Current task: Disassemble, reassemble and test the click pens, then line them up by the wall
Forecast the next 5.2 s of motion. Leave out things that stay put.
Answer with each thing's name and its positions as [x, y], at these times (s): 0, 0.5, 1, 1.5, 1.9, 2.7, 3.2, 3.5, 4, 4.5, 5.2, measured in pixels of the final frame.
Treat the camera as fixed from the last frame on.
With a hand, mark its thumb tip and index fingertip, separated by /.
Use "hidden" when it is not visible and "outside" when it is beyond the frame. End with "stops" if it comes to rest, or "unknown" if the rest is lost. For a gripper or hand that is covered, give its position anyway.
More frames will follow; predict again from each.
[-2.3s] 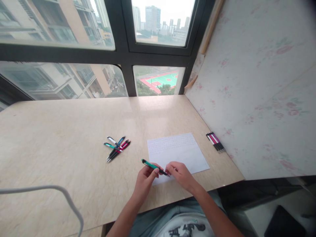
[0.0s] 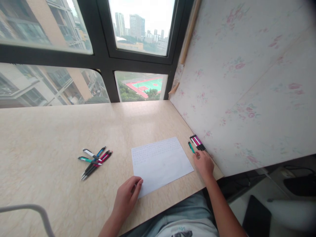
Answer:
green click pen: [88, 161] [88, 161] [88, 161] [88, 161] [88, 161] [88, 161] [86, 162] [81, 162] [138, 175] [137, 180] [139, 182]
left hand: [142, 183]/[143, 186] [141, 183]/[143, 185] [141, 184]/[142, 186] [141, 184]/[143, 186] [140, 184]/[142, 187] [80, 164]/[75, 167] [89, 158]/[78, 161] [80, 156]/[71, 157] [135, 174]/[133, 173] [135, 179]/[136, 176] [139, 182]/[140, 183]
right hand: [196, 154]/[195, 153] [196, 155]/[196, 155] [197, 149]/[197, 149] [197, 149]/[197, 149] [193, 151]/[193, 151] [188, 154]/[187, 154] [188, 153]/[187, 154] [191, 152]/[190, 153] [165, 164]/[160, 162] [151, 174]/[153, 184] [156, 173]/[158, 187]

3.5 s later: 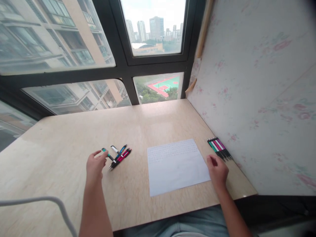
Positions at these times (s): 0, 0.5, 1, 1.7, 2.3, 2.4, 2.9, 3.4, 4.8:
green click pen: [109, 155] [150, 174] [149, 178] [151, 180] [148, 182] [148, 183] [147, 181] [149, 181] [146, 179]
left hand: [109, 151]/[103, 151] [149, 172]/[148, 171] [149, 176]/[150, 174] [152, 180]/[154, 181] [153, 182]/[155, 180] [152, 182]/[154, 180] [151, 181]/[152, 180] [154, 182]/[154, 178] [150, 179]/[151, 176]
right hand: [209, 157]/[209, 157] [177, 167]/[173, 164] [163, 175]/[165, 185] [168, 174]/[170, 188] [165, 175]/[167, 187] [165, 177]/[167, 188] [163, 181]/[163, 184] [166, 180]/[165, 179] [165, 165]/[161, 164]

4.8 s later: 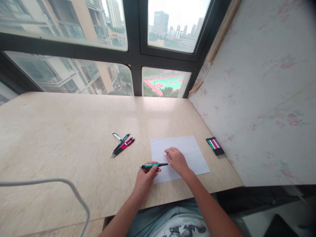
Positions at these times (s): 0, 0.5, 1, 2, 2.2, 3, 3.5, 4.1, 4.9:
black pen grip sleeve: [164, 165] [163, 165] [165, 165] [169, 153] stops
right hand: [168, 155]/[164, 154] [172, 156]/[169, 155] [168, 164]/[167, 168] [170, 155]/[169, 152] [172, 155]/[170, 159] [168, 164]/[167, 172] [166, 166]/[166, 172] [166, 166]/[166, 176] [167, 166]/[166, 172]

